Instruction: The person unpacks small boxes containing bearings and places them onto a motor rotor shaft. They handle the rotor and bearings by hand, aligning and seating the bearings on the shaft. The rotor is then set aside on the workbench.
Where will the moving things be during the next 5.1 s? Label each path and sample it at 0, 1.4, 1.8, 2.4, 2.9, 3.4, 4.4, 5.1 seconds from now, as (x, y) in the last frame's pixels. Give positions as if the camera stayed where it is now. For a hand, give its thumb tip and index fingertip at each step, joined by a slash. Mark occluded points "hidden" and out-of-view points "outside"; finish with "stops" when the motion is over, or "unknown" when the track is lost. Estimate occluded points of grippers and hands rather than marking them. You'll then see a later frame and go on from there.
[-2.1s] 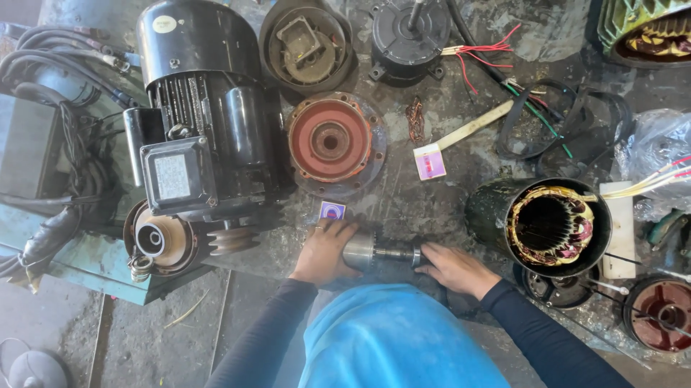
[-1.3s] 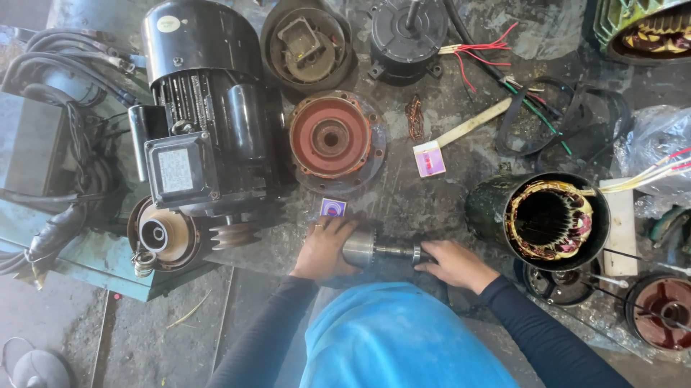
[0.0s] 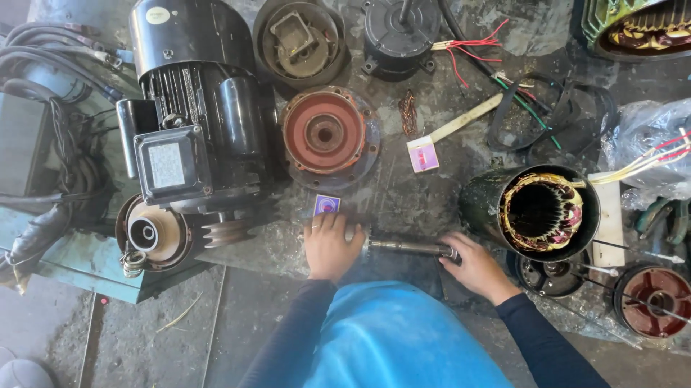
steel motor rotor with shaft: (369, 244) (368, 242) (369, 243) (369, 242) (370, 240) (371, 242) (372, 271) (365, 263)
steel ball bearing: (455, 255) (434, 249) (413, 246) (412, 246) (412, 245) (412, 247) (414, 275) (413, 269)
left hand: (357, 229)/(346, 223) (356, 227)/(345, 221) (357, 227)/(345, 222) (356, 228)/(347, 224) (355, 229)/(349, 224) (355, 231)/(349, 226) (355, 284)/(350, 263) (318, 274)/(304, 258)
right hand: (441, 261)/(439, 240) (425, 264)/(422, 236) (401, 262)/(401, 229) (414, 257)/(418, 251) (415, 254)/(420, 249) (418, 258)/(421, 249) (415, 295)/(417, 265) (421, 279)/(421, 257)

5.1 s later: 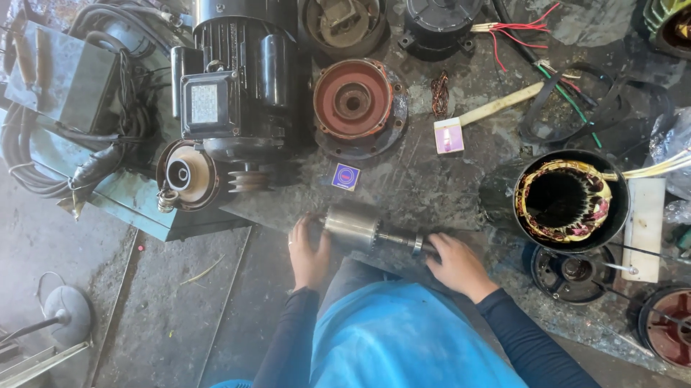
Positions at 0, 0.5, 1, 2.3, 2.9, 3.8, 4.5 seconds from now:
steel motor rotor with shaft: (371, 232) (372, 218) (374, 214) (365, 220) (330, 166) stops
blue bearing box: (345, 177) (345, 177) (344, 176) (338, 198) (384, 206) (378, 200) (387, 226)
steel ball bearing: (418, 245) (421, 227) (419, 223) (413, 240) hidden hidden hidden
left hand: (325, 234)/(313, 216) (317, 196)/(318, 195) (349, 170)/(328, 170) (328, 200)/(337, 178) (383, 210)/(390, 194) (380, 219)/(390, 172) (382, 243)/(399, 200)
right hand: (425, 257)/(428, 237) (433, 242)/(435, 224) (479, 252)/(478, 240) (442, 249)/(439, 234) (373, 229)/(384, 188) (372, 216)/(388, 182) (367, 232)/(395, 201)

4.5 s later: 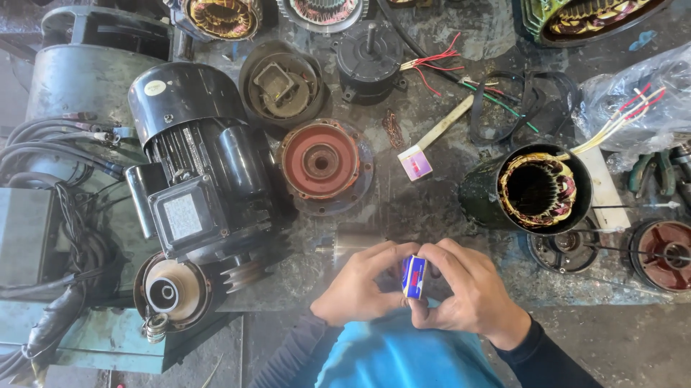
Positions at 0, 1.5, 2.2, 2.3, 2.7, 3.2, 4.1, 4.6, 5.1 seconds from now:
blue bearing box: (413, 277) (408, 266) (392, 241) (373, 242) (389, 260) (395, 260) (422, 266) (408, 201) (399, 199)
left hand: (421, 297)/(418, 249) (391, 255)/(402, 252) (392, 247)/(386, 234) (380, 244)/(372, 231) (400, 255)/(394, 240) (404, 258)/(403, 236) (428, 282)/(428, 248) (410, 225)/(409, 176) (398, 210)/(387, 191)
right hand: (407, 294)/(420, 255) (411, 265)/(415, 267) (410, 276)/(431, 306) (413, 278)/(437, 302) (396, 279)/(391, 261) (417, 258)/(406, 244) (421, 235)/(404, 245) (475, 234)/(419, 225) (453, 254)/(443, 240)

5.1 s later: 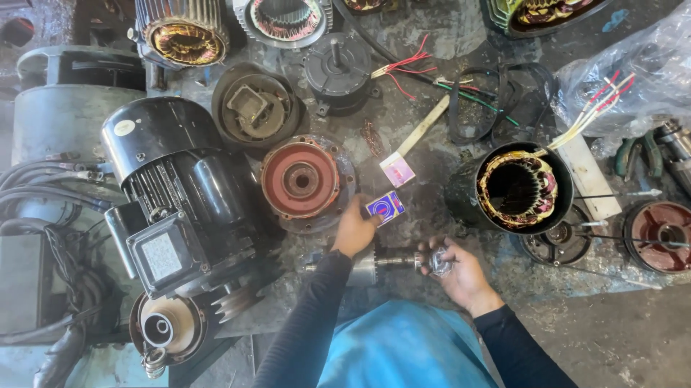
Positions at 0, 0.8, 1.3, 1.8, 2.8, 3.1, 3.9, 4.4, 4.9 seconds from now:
steel ball bearing: (439, 261) (413, 233) (405, 262) (402, 292) (399, 293) (391, 270) (389, 279) (384, 273) hidden
clear plastic bearing wrapper: (439, 261) (412, 231) (403, 257) (403, 291) (400, 294) (397, 269) (397, 284) (390, 282) (401, 292)
left hand: (384, 219)/(373, 200) (374, 236)/(367, 222) (398, 254)/(397, 248) (408, 274)/(405, 273) (388, 255)/(410, 274) (386, 255)/(394, 250) (402, 276)/(407, 264) (411, 268)/(402, 266) (409, 257)/(412, 264)
right hand: (443, 258)/(433, 245) (404, 229)/(403, 220) (407, 250)/(403, 246) (415, 276)/(414, 285) (417, 297)/(417, 305) (416, 279)/(417, 286) (422, 267)/(430, 287) (411, 272)/(422, 288) (398, 261)/(422, 283)

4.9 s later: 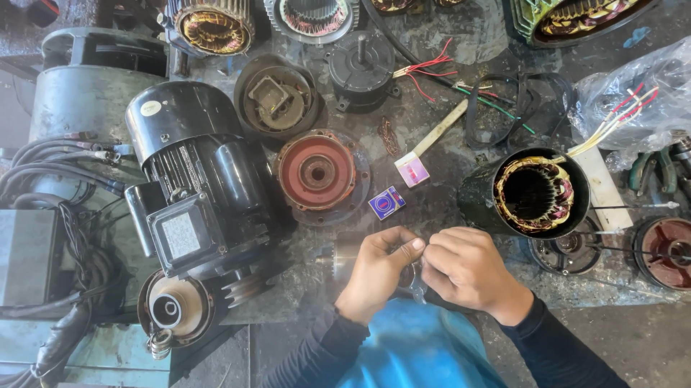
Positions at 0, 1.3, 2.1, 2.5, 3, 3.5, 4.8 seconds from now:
steel ball bearing: hidden (417, 272) (419, 280) (420, 284) (425, 280) hidden (433, 243)
clear plastic bearing wrapper: (417, 280) (420, 272) (424, 289) (419, 280) (425, 275) hidden (431, 241)
left hand: (426, 247)/(427, 255) (434, 278)/(430, 263) (439, 252)/(414, 267) (412, 252)/(399, 261) (420, 255)/(408, 267) (419, 266)/(409, 270) (405, 209)/(413, 218)
right hand: (417, 248)/(440, 272) (439, 276)/(438, 276) (449, 262)/(474, 284) (442, 262)/(439, 260) (439, 258)/(442, 268) (419, 273)/(426, 279) (452, 254)/(457, 254)

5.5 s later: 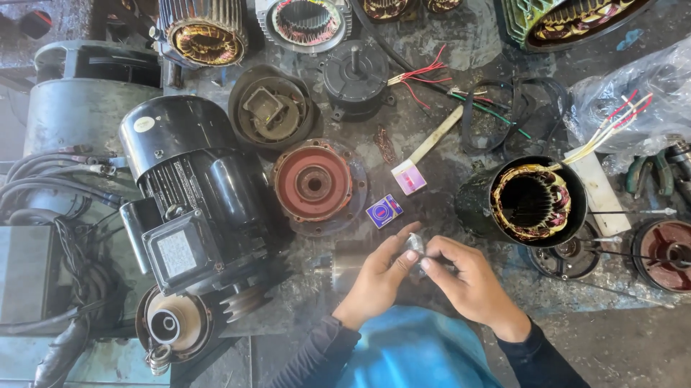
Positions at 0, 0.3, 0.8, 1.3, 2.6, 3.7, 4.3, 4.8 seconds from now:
blue bearing box: (383, 211) (383, 211) (383, 211) (383, 211) (383, 211) (383, 211) (403, 226) (422, 241)
steel ball bearing: (416, 250) (416, 253) (416, 261) (414, 254) (422, 255) (394, 202) (450, 225) (496, 242)
clear plastic bearing wrapper: (416, 247) (416, 249) (415, 258) (413, 253) (413, 256) hidden (424, 218) (458, 226)
left hand: (415, 252)/(420, 226) (428, 271)/(425, 232) (413, 267)/(429, 249) (416, 260)/(427, 236) (412, 244)/(405, 241) (344, 245)/(344, 237) (380, 225)/(392, 207) (419, 261)/(416, 222)
right hand: (423, 260)/(431, 276) (426, 263)/(429, 280) (432, 268)/(443, 285) (421, 265)/(426, 276) (427, 257)/(421, 252) (384, 209)/(389, 187) (430, 225)/(431, 218) (467, 235)/(460, 244)

